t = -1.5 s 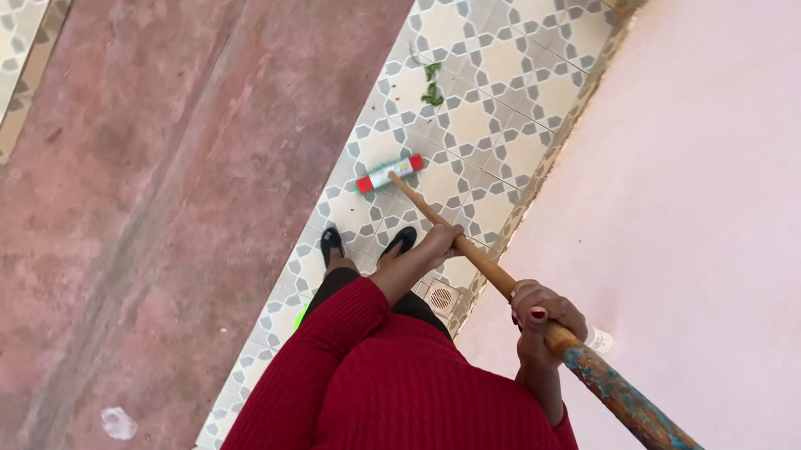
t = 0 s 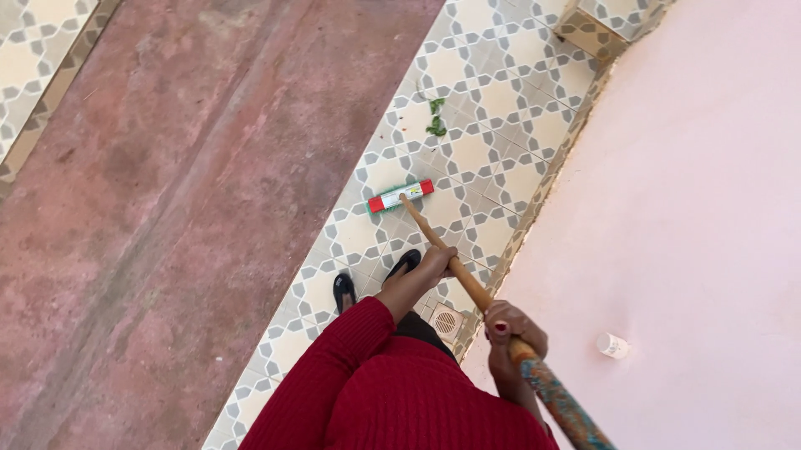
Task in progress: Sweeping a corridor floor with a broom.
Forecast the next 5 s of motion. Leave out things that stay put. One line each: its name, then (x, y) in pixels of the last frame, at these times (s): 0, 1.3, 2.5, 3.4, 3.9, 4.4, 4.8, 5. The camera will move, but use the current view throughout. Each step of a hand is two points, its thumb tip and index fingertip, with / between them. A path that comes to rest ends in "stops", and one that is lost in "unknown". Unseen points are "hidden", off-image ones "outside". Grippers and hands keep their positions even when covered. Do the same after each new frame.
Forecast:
wooden-handled broom with red head: (458, 270) (460, 231) (442, 218) (435, 219) (429, 222) (375, 213) (412, 210) (438, 241)
green leafy sprig: (436, 119) (454, 93) (458, 62) (458, 62) (448, 55) (400, 36) outside outside
left hand: (457, 248)/(458, 254) (452, 222)/(450, 229) (432, 225)/(431, 234) (424, 224)/(422, 230) (420, 224)/(417, 231) (365, 209)/(366, 215) (400, 215)/(400, 222) (429, 250)/(426, 259)
right hand: (501, 322)/(502, 333) (510, 266)/(507, 273) (486, 209)/(484, 222) (481, 212)/(479, 223) (476, 231)/(473, 244) (401, 199)/(401, 207) (467, 212)/(461, 225) (493, 235)/(488, 250)

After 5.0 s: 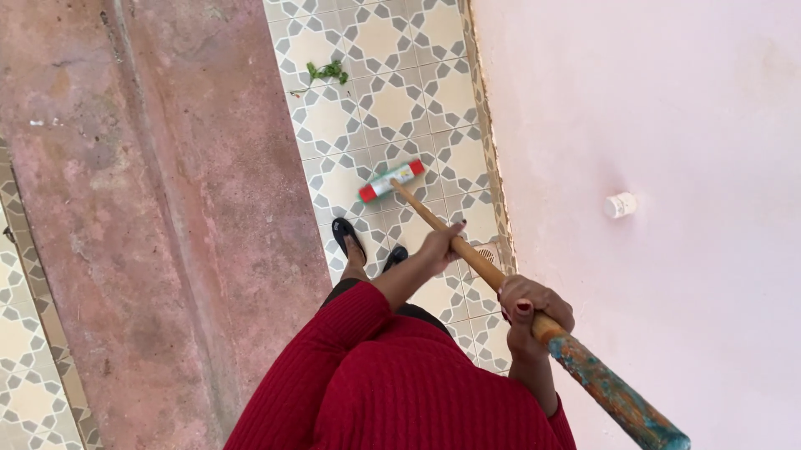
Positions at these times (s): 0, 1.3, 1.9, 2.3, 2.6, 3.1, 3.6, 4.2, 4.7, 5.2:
wooden-handled broom with red head: (464, 249) (429, 247) (417, 253) (413, 252) (399, 262) (360, 250) (393, 263) (412, 254) (364, 239) (344, 260)
green leafy sprig: (325, 72) (325, 72) (325, 72) (303, 140) (286, 136) (252, 156) (293, 147) (293, 147) (277, 143) (270, 152)
left hand: (461, 224)/(463, 231) (422, 224)/(423, 230) (413, 233)/(414, 239) (412, 229)/(413, 235) (403, 246)/(405, 254) (362, 233)/(365, 238) (398, 251)/(401, 258) (410, 238)/(412, 244) (361, 218)/(363, 222) (346, 243)/(350, 248)
right hand: (522, 304)/(525, 311) (454, 281)/(460, 291) (440, 289)/(451, 299) (445, 295)/(449, 301) (425, 299)/(433, 306) (376, 284)/(382, 291) (409, 291)/(418, 299) (471, 281)/(474, 293) (380, 260)/(386, 266) (344, 295)/(357, 300)

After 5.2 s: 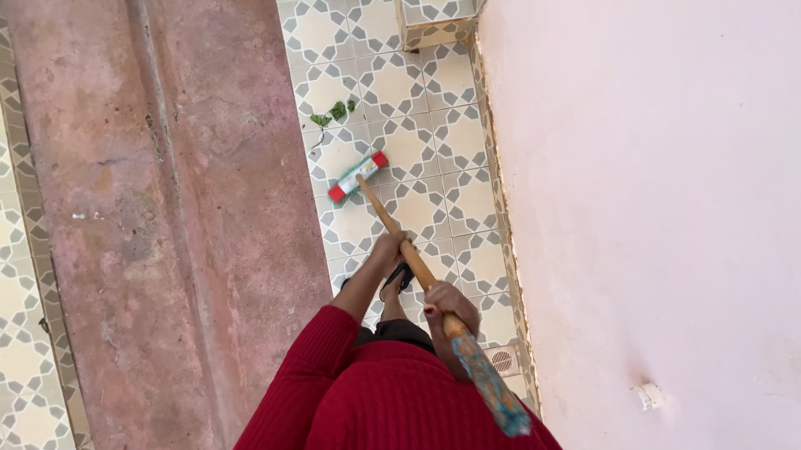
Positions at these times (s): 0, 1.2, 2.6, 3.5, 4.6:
wooden-handled broom with red head: (411, 254) (439, 281) (484, 297) (483, 360) (483, 339)
left hand: (406, 231)/(409, 235) (434, 243)/(431, 245) (481, 249)/(480, 255) (488, 299)/(486, 302) (487, 272)/(485, 273)
right hand: (423, 304)/(436, 311) (464, 354)/(469, 362) (521, 422)/(520, 425) outside outside

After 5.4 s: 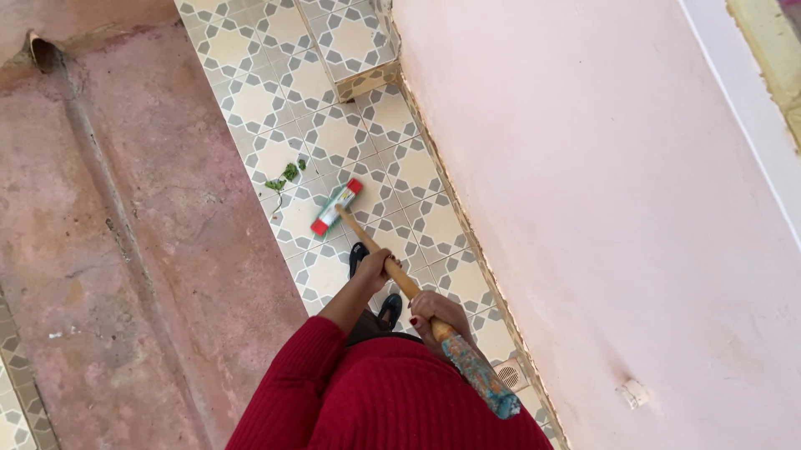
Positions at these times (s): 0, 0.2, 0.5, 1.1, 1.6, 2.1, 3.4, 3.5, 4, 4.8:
wooden-handled broom with red head: (396, 271) (400, 267) (415, 264) (440, 294) (431, 301) (356, 305) (377, 276) (369, 267) (355, 278) (327, 341)
green leafy sprig: (285, 176) (285, 176) (322, 192) (327, 228) (327, 228) (251, 242) (188, 223) stops
left hand: (390, 247)/(393, 253) (386, 244)/(389, 248) (395, 241)/(398, 246) (423, 266)/(425, 270) (419, 276)/(426, 282) (353, 279)/(359, 281) (382, 257)/(387, 262) (371, 246)/(378, 251) (359, 255)/(366, 259) (334, 305)/(343, 306)
right hand: (413, 306)/(423, 315) (427, 294)/(437, 302) (459, 295)/(467, 302) (481, 330)/(485, 333) (485, 340)/(493, 346) (363, 347)/(372, 352) (402, 306)/(413, 313) (392, 289)/(404, 295) (384, 313)/(393, 319) (361, 409)/(373, 412)

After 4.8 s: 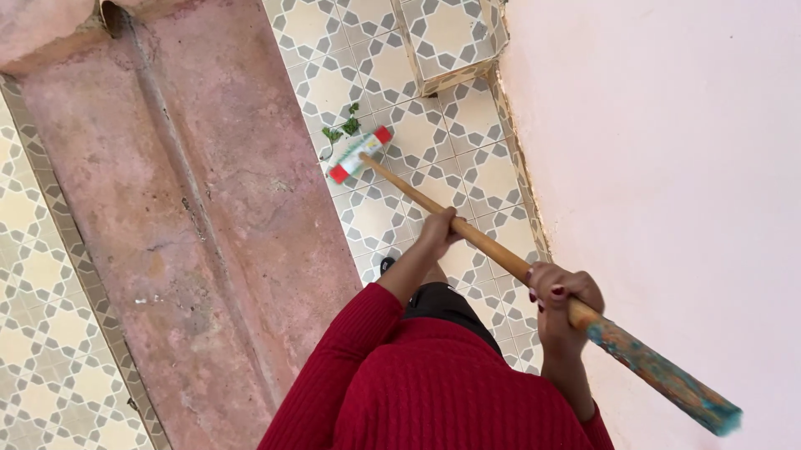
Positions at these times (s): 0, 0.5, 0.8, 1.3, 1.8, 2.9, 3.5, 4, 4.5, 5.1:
wooden-handled broom with red head: (464, 229) (491, 246) (570, 270) (630, 282) (543, 229) (570, 201) (571, 228) (554, 223) (571, 226) (618, 235)
left hand: (452, 207)/(458, 213) (477, 216)/(479, 222) (546, 233)/(545, 239) (605, 241)/(602, 247) (520, 196)/(517, 199) (551, 170)/(551, 174) (549, 190)/(546, 196) (536, 194)/(536, 200) (547, 196)/(546, 202) (583, 205)/(582, 214)
right hand: (554, 287)/(558, 297) (546, 316)/(550, 325) (710, 402)/(688, 408) (757, 416)/(733, 420) (669, 339)/(648, 341) (690, 285)/(666, 299) (709, 353)/(680, 358) (677, 300)/(657, 312) (716, 323)/(695, 332) (779, 314)/(757, 329)

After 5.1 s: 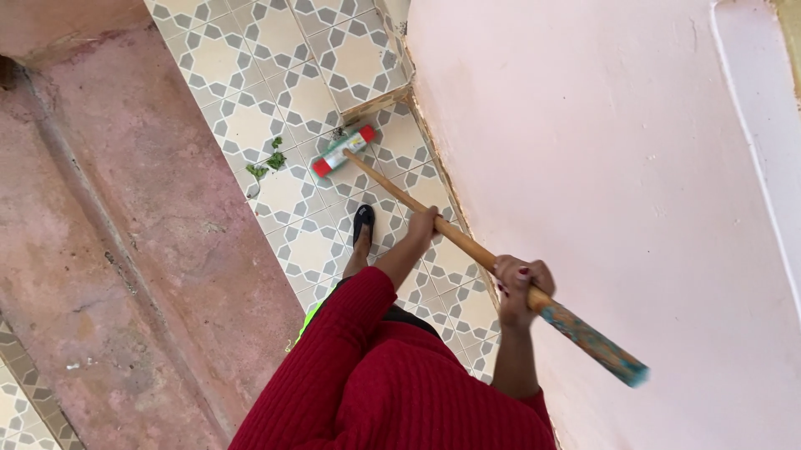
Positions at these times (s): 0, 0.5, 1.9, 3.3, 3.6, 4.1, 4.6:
wooden-handled broom with red head: (446, 228) (460, 235) (452, 230) (461, 283) (408, 286) (414, 274) (390, 259)
green leafy sprig: (269, 164) (269, 164) (310, 186) (290, 213) stops
left hand: (438, 207)/(441, 215) (441, 212)/(443, 216) (438, 210)/(440, 213) (446, 264)/(449, 268) (398, 266)/(401, 270) (412, 265)/(415, 269) (390, 249)/(393, 254)
right hand: (523, 268)/(519, 284) (551, 278)/(548, 288) (532, 252)/(535, 265) (523, 307)/(531, 315) (438, 310)/(447, 315) (433, 278)/(445, 286) (409, 263)/(415, 271)

